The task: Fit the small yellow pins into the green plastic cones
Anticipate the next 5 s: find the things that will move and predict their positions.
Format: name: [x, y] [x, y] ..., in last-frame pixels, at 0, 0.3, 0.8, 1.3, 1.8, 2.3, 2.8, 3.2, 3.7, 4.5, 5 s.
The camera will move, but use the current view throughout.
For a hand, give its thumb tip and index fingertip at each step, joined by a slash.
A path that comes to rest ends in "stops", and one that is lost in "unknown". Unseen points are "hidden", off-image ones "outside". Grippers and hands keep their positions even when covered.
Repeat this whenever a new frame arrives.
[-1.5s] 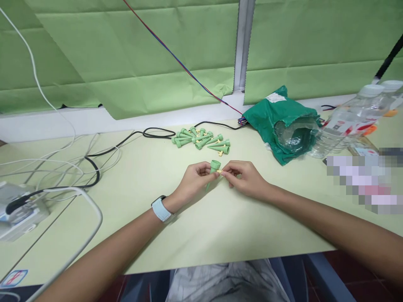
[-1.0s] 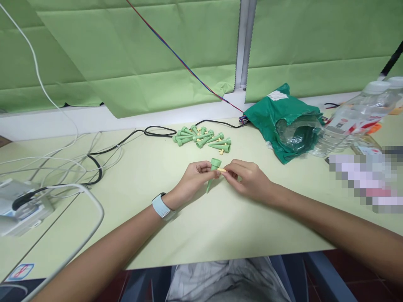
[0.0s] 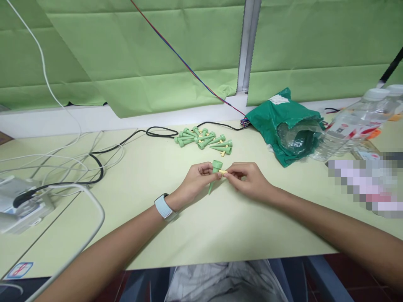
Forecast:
right hand: [226, 174]/[227, 181] [227, 177]/[229, 182] [224, 174]/[227, 182] [226, 175]/[229, 182] [229, 172]/[230, 178] [227, 177]/[227, 177] [229, 175]/[225, 172] [229, 179]/[224, 177] [228, 174]/[229, 179] [231, 174]/[222, 176] [232, 174]/[225, 174]

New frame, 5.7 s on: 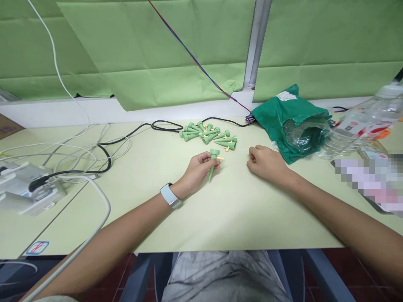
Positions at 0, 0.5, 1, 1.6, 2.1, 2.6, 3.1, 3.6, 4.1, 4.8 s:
green plastic cone: [213, 159] [214, 160] [223, 162] [226, 166] [225, 166] [226, 165] [225, 164] [215, 158] [216, 159] [218, 160]
yellow cross-shaped pin: [220, 159] [221, 159] [230, 166] [233, 166] [231, 164] [231, 162] [230, 164] [242, 153] [252, 147] [251, 147]
left hand: [222, 160]/[217, 163] [223, 161]/[220, 163] [229, 169]/[227, 167] [231, 171]/[227, 169] [229, 168]/[228, 169] [228, 167]/[228, 168] [227, 166]/[227, 168] [218, 160]/[216, 160] [220, 162]/[216, 161] [221, 162]/[217, 163]
right hand: [254, 159]/[252, 161] [247, 155]/[247, 152] [229, 167]/[230, 166] [231, 162]/[233, 163] [233, 168]/[235, 167] [232, 171]/[236, 172] [233, 169]/[236, 171] [241, 154]/[242, 152] [255, 146]/[255, 146] [230, 164]/[231, 160]

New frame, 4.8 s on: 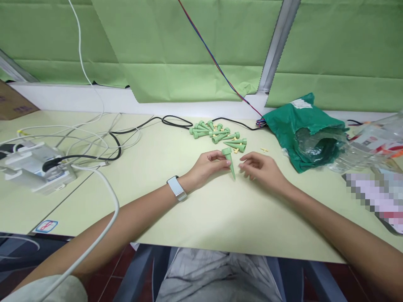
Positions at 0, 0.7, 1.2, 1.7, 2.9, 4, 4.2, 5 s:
green plastic cone: [229, 160] [225, 118] stops
green plastic cone: [237, 146] [237, 146] [237, 147] [235, 163] [228, 162] stops
yellow cross-shaped pin: [236, 151] [236, 151] [236, 152] [239, 167] [233, 166] stops
left hand: [233, 162]/[228, 163] [226, 160]/[225, 157] [226, 160]/[225, 158] [221, 155]/[225, 155] [233, 169]/[229, 170] [235, 171]/[228, 172] [236, 171]/[232, 171] [235, 169]/[230, 170]
right hand: [241, 165]/[241, 161] [240, 121]/[240, 122] [239, 152]/[239, 149] [241, 164]/[237, 155] [235, 171]/[234, 180] [234, 172]/[240, 183] [233, 171]/[234, 180] [236, 171]/[240, 177]

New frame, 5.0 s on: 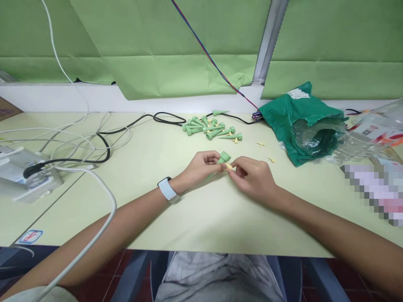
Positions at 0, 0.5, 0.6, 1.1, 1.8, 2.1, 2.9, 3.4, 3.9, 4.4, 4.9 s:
small yellow screw pin: [231, 169] [231, 167] [231, 168] [230, 167] [232, 165] [231, 165] [232, 167] [247, 152] [257, 162] [248, 168] [248, 168]
left hand: [229, 167]/[224, 167] [229, 166]/[222, 168] [229, 166]/[224, 167] [229, 164]/[220, 166] [228, 162]/[219, 164] [229, 164]/[219, 165] [228, 163]/[221, 164] stops
right hand: [230, 169]/[235, 175] [229, 169]/[234, 175] [230, 169]/[234, 173] [228, 169]/[233, 169] [231, 167]/[232, 168] [230, 167]/[229, 168] [233, 168]/[233, 170] [252, 154]/[249, 153] [260, 163]/[256, 165] [253, 172]/[245, 169] [251, 172]/[245, 163]

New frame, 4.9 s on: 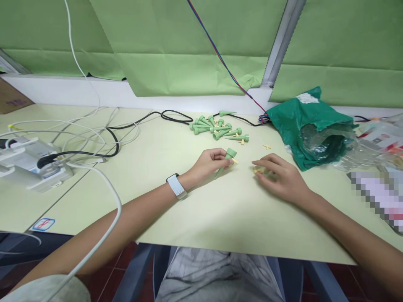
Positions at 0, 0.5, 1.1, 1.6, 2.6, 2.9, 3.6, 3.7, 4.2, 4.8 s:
green plastic cone: [228, 157] [231, 161] [238, 164] [238, 164] [234, 163] [234, 163] [234, 162] [233, 159] [235, 127] [231, 119]
yellow cross-shaped pin: [234, 162] [237, 165] [246, 162] [245, 164] [265, 148] [266, 148] [270, 148] stops
left hand: [235, 162]/[228, 164] [238, 166]/[229, 167] [241, 170]/[235, 169] [241, 172]/[237, 169] [237, 166]/[231, 166] [237, 165]/[232, 165] [238, 164]/[235, 161] [238, 163]/[233, 160] [230, 157]/[227, 149] [228, 160]/[226, 154]
right hand: [258, 174]/[252, 165] [236, 164]/[238, 167] [240, 164]/[243, 165] [242, 165]/[245, 167] [266, 149]/[264, 149] [270, 148]/[269, 149] [252, 157]/[249, 158] [242, 165]/[240, 162] [239, 131]/[237, 131] [226, 115]/[232, 115]

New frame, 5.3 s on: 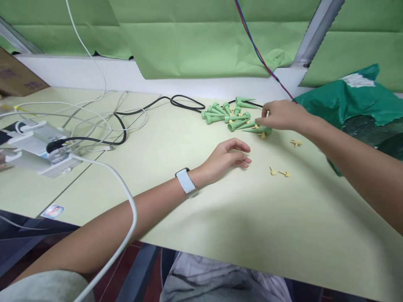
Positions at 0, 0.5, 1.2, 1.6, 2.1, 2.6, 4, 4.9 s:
green plastic cone: [259, 130] [267, 137] [259, 146] [256, 150] [253, 157] [253, 157] [260, 166] [255, 161]
yellow cross-shaped pin with screw: [263, 135] [271, 142] [263, 157] [263, 154] [263, 161] [263, 160] [267, 176] [266, 163]
left hand: [248, 156]/[247, 150] [249, 155]/[247, 145] [255, 151]/[252, 146] [253, 151]/[249, 145] [256, 160]/[250, 159] [255, 161]/[248, 159] [260, 176]/[252, 175] [258, 163]/[252, 163]
right hand: [255, 121]/[262, 119] [274, 137]/[267, 134] [261, 147]/[260, 133] [257, 151]/[256, 161] [256, 162]/[255, 170] [256, 162]/[255, 171] [258, 180]/[264, 192] [256, 168]/[260, 173]

